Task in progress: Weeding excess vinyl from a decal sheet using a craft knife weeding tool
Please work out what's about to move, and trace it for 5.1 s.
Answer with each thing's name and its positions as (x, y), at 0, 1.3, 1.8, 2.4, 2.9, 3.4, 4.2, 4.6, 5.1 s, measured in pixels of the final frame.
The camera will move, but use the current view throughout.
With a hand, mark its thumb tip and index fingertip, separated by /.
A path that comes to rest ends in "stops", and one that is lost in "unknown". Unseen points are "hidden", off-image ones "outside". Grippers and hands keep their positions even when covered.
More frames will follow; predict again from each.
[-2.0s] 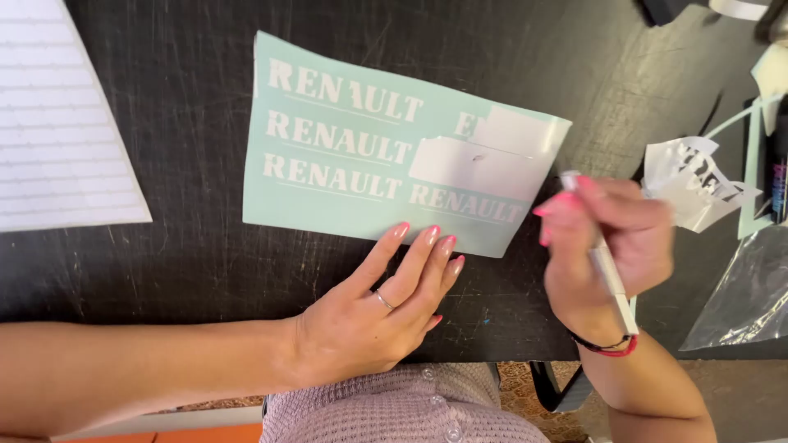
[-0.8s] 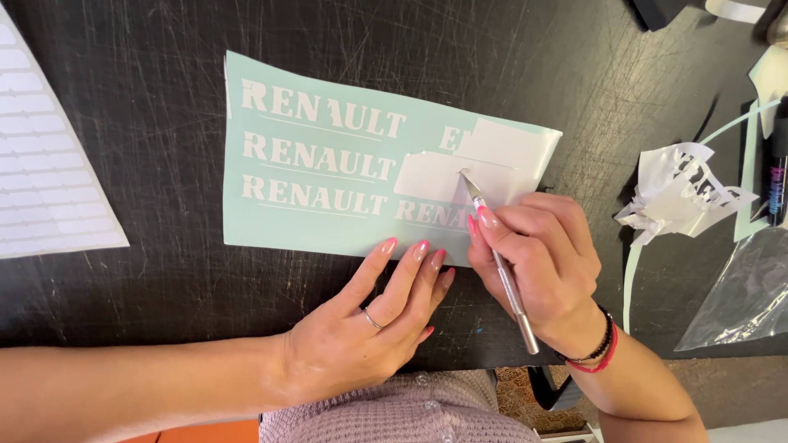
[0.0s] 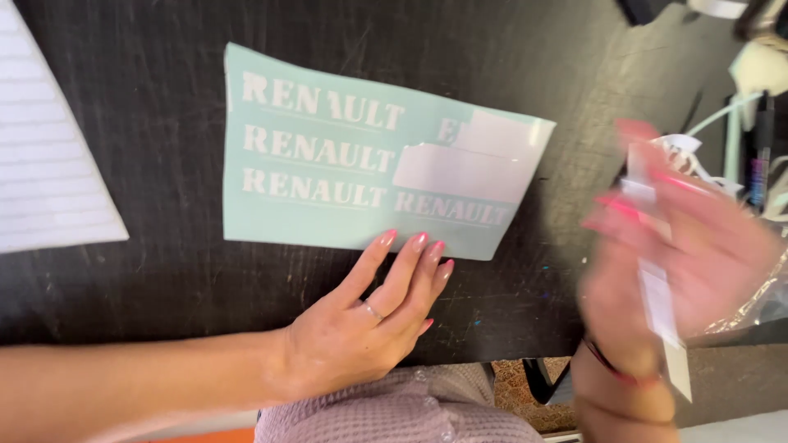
silver craft knife: (655, 277) (741, 348) outside (773, 212) outside (749, 205) (499, 352) (469, 343) (518, 332)
left hand: (443, 316)/(447, 260) (443, 328)/(462, 300) (442, 337)/(452, 297) (442, 334)/(450, 293) (442, 351)/(486, 297) (452, 350)/(498, 307) (425, 267)/(497, 279) (422, 268)/(499, 291) (423, 257)/(496, 282)
right hand: (653, 221)/(588, 215) (692, 300)/(759, 264) (712, 197)/(719, 167) (701, 177)/(732, 160) outside (690, 179)/(707, 172) (491, 303)/(505, 285) (489, 287)/(488, 282) (508, 284)/(509, 268)

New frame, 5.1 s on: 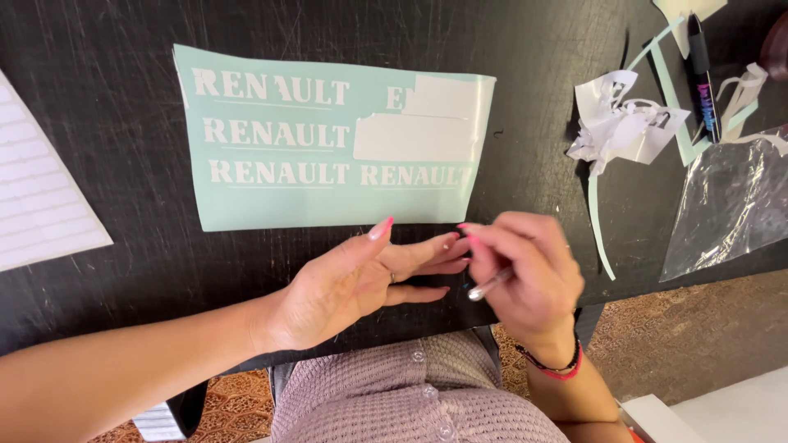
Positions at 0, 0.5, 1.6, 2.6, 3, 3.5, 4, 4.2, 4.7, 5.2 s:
mint green Renault decal sheet: (335, 144) (335, 144) (335, 144) (335, 144) (335, 144) (337, 145) (375, 138) (393, 123) (381, 123) (380, 122)
silver craft knife: (491, 284) (451, 294) (480, 280) (601, 178) (627, 190) (713, 225) (607, 166) (627, 86) (621, 127) (602, 118)
left hand: (380, 221)/(461, 240) (374, 216)/(458, 234) (381, 224)/(454, 238) (390, 240)/(460, 246) (427, 335)/(461, 305) (386, 327)/(378, 258) (313, 252)/(336, 224) (350, 235)/(354, 215) (369, 194)/(374, 194) (392, 242)/(373, 189)
right hand: (475, 241)/(473, 226) (456, 244)/(453, 234) (458, 243)/(460, 235) (635, 163)/(612, 144) (619, 191)/(634, 141) (739, 274)/(728, 290) (647, 166)/(610, 160) (623, 122)/(626, 107) (548, 76)/(521, 72) (551, 53)/(543, 81)

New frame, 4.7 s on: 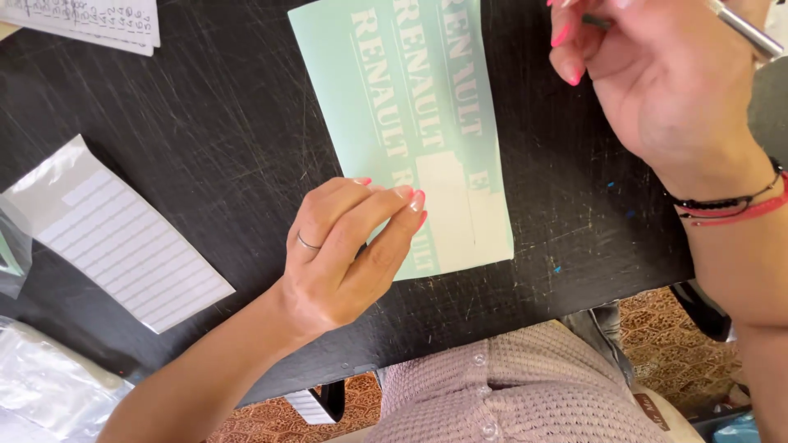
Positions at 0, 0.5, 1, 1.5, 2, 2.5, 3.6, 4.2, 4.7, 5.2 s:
mint green Renault decal sheet: (406, 133) (403, 133) (402, 93) (382, 77) (364, 76) (387, 122) (392, 128) (405, 122) (400, 102) (397, 98)
silver craft knife: (739, 25) (697, 26) (626, 1) (610, 28) (601, 6) (553, 32) (552, 63) (577, 45) (585, 80) (596, 152)
left hand: (417, 202)/(418, 204) (451, 245)/(419, 197) (458, 232)/(424, 148) (440, 223)/(416, 144) (435, 220)/(424, 169) (464, 222)/(425, 183) (472, 239)/(424, 218) (473, 218)/(444, 167) (469, 207)/(443, 171) (464, 205)/(443, 167)
right hand: outside/(568, 5) outside/(598, 8) (581, 13)/outside (582, 20)/(573, 34) outside/(591, 12) (514, 59)/(517, 77) (508, 103)/(509, 106) (534, 72)/(542, 78) (530, 101)/(525, 123) (521, 162)/(540, 175)

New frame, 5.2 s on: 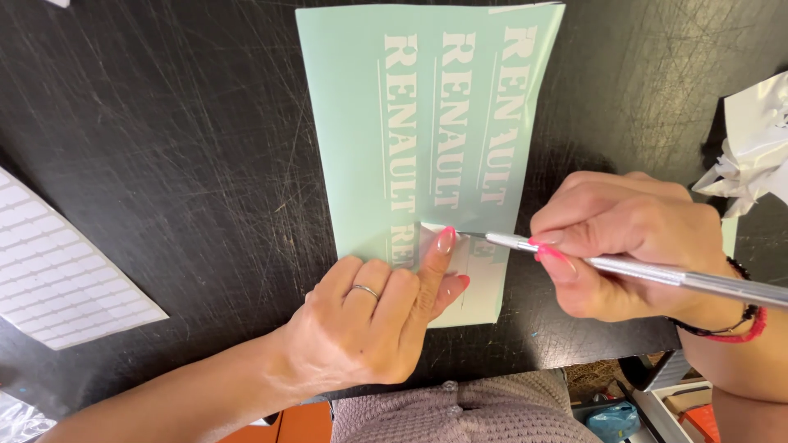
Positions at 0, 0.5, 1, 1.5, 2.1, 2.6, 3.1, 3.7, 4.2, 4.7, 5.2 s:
silver craft knife: (628, 267) (625, 273) (634, 250) (624, 255) (626, 241) (622, 241) (620, 236) (618, 238) (619, 240) (621, 237) (620, 261)
left hand: (465, 280)/(453, 235) (464, 279)/(449, 236) (462, 279)/(450, 243) (468, 287)/(452, 233) (456, 274)/(450, 246) (439, 251)/(454, 245) (452, 252)/(451, 249) (451, 248)/(447, 245) (461, 262)/(411, 278) (460, 261)/(403, 306) (463, 256)/(445, 242)
right hand: (542, 253)/(555, 264) (538, 258)/(521, 255) (567, 244)/(539, 267) (541, 246)/(536, 255) (538, 241)/(544, 249) (538, 242)/(535, 244) (544, 242)/(530, 240) (546, 248)/(517, 252) (547, 246)/(525, 232) (548, 236)/(518, 234) (545, 278)/(577, 280)

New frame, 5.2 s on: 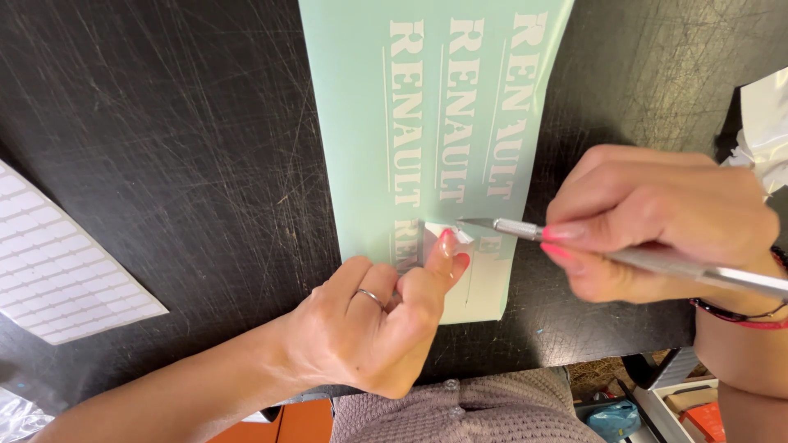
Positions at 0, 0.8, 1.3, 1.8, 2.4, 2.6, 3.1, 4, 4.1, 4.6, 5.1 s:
mint green Renault decal sheet: (431, 150) (432, 155) (434, 155) (435, 155) (437, 155) (438, 155) (437, 156) (425, 174) stops
silver craft knife: (630, 256) (611, 279) (607, 275) (595, 273) (608, 277) (599, 275) (590, 273) (624, 246) (604, 280) (586, 285) (579, 291)
left hand: (468, 251)/(450, 236) (461, 248)/(426, 256) (463, 248)/(443, 241) (461, 250)/(443, 241) (454, 253)/(449, 250) (449, 252)/(450, 251) (460, 257)/(430, 258) (451, 265)/(419, 268) (442, 262)/(416, 266) (441, 279)/(422, 259) (445, 281)/(424, 262)
right hand: (552, 273)/(584, 276) (538, 259)/(561, 262) (536, 252)/(549, 256) (532, 250)/(548, 254) (540, 261)/(560, 261) (532, 255)/(552, 255) (567, 299)/(522, 243) (576, 250)/(529, 188) (534, 270)/(485, 270) (506, 245)/(527, 257) (501, 253)/(522, 260)

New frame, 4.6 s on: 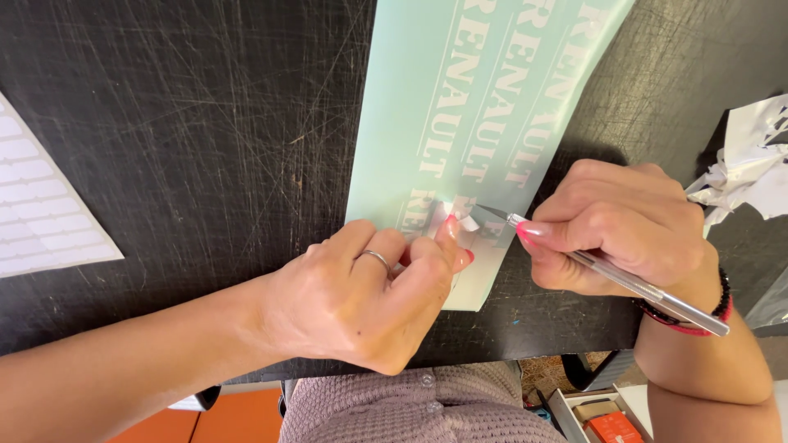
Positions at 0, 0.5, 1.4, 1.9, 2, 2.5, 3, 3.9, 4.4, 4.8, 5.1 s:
silver craft knife: (601, 267) (594, 273) (599, 274) (639, 281) (634, 279) (617, 277) (618, 277) (613, 272) (592, 264) (593, 263) (613, 266)
left hand: (467, 247)/(447, 226) (470, 250)/(448, 230) (483, 260)/(409, 273) (453, 223)/(418, 251) (456, 219)/(451, 214) (467, 255)/(447, 238) (459, 263)/(473, 228) (459, 250)/(474, 224) (470, 249)/(472, 230) (467, 256)/(467, 242) (468, 253)/(472, 232)
right hand: (525, 224)/(544, 238) (521, 231)/(538, 240) (524, 232)/(542, 239) (546, 234)/(564, 242) (547, 238)/(557, 239) (538, 238)/(556, 240) (541, 237)/(558, 237) (534, 234)/(539, 241) (526, 238)/(540, 236) (525, 225)/(527, 230) (537, 232)/(537, 236)

